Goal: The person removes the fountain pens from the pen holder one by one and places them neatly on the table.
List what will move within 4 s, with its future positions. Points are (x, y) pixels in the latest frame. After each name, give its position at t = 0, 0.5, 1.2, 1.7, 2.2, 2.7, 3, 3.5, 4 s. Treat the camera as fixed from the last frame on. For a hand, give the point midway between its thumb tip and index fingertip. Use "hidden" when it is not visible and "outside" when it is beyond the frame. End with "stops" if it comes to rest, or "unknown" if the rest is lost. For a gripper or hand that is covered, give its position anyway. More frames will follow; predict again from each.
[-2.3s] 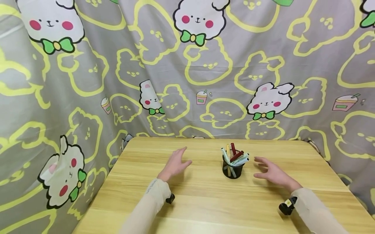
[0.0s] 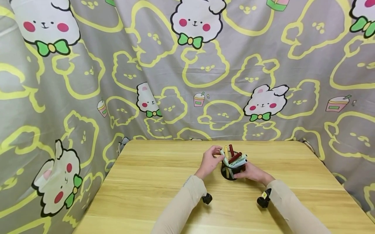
mint green fountain pen: (227, 162) (226, 162) (224, 157) (222, 153) (218, 148) (205, 146) (200, 149) (189, 159) (182, 167)
left hand: (225, 153) (224, 150) (222, 146) (218, 141) (213, 135) (202, 132) (197, 135) (189, 143) (183, 151)

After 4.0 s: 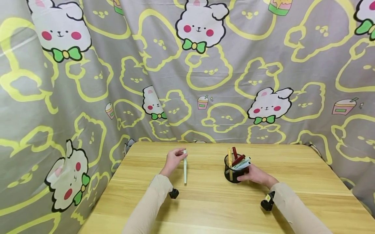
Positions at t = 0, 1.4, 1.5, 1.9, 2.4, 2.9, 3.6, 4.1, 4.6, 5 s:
mint green fountain pen: (185, 168) (198, 176) (200, 176) (207, 176) stops
left hand: (187, 153) (197, 163) (200, 163) (206, 164) (208, 165) (209, 166) (209, 168) (210, 166) (212, 157) (224, 150)

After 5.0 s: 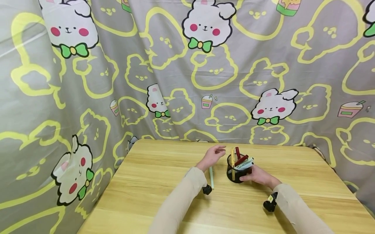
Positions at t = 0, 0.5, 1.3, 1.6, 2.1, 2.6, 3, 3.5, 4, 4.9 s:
yellow fountain pen: (233, 164) (233, 164) (232, 164) (232, 165) (233, 165) (230, 159) (229, 153) (219, 146) (202, 154) (197, 172)
left hand: (227, 150) (233, 149) (232, 152) (231, 154) (231, 154) (229, 147) (226, 139) (215, 131) (201, 140) (198, 157)

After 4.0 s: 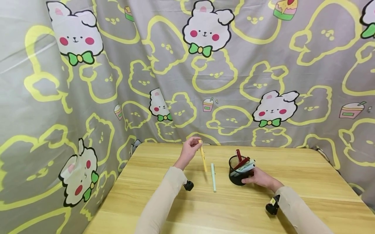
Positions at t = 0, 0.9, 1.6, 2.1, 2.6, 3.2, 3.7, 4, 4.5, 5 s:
yellow fountain pen: (203, 157) (199, 174) (200, 177) (202, 178) (201, 178) (202, 178) stops
left hand: (202, 142) (200, 160) (201, 164) (202, 165) (203, 166) stops

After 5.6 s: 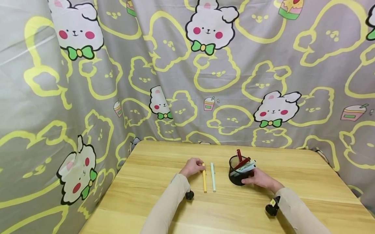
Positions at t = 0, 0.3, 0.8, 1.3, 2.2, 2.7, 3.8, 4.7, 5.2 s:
light blue fountain pen: (244, 170) (244, 170) (244, 170) (244, 170) (244, 170) (244, 170) (249, 167) (240, 164) (238, 163)
left hand: (205, 167) (205, 168) (200, 168) (202, 167) (243, 169) (253, 169) (255, 169) (246, 163) (240, 159)

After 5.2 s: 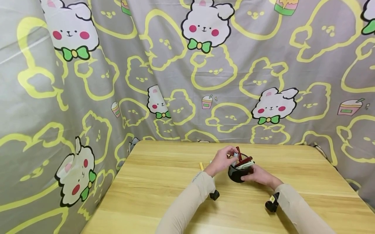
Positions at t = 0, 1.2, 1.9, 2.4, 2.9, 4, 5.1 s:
light blue fountain pen: (237, 161) (229, 154) (221, 151) (211, 153) (208, 156) (199, 162) (192, 171)
left hand: (239, 157) (225, 142) (214, 138) (208, 139) (206, 140) (196, 147) (190, 155)

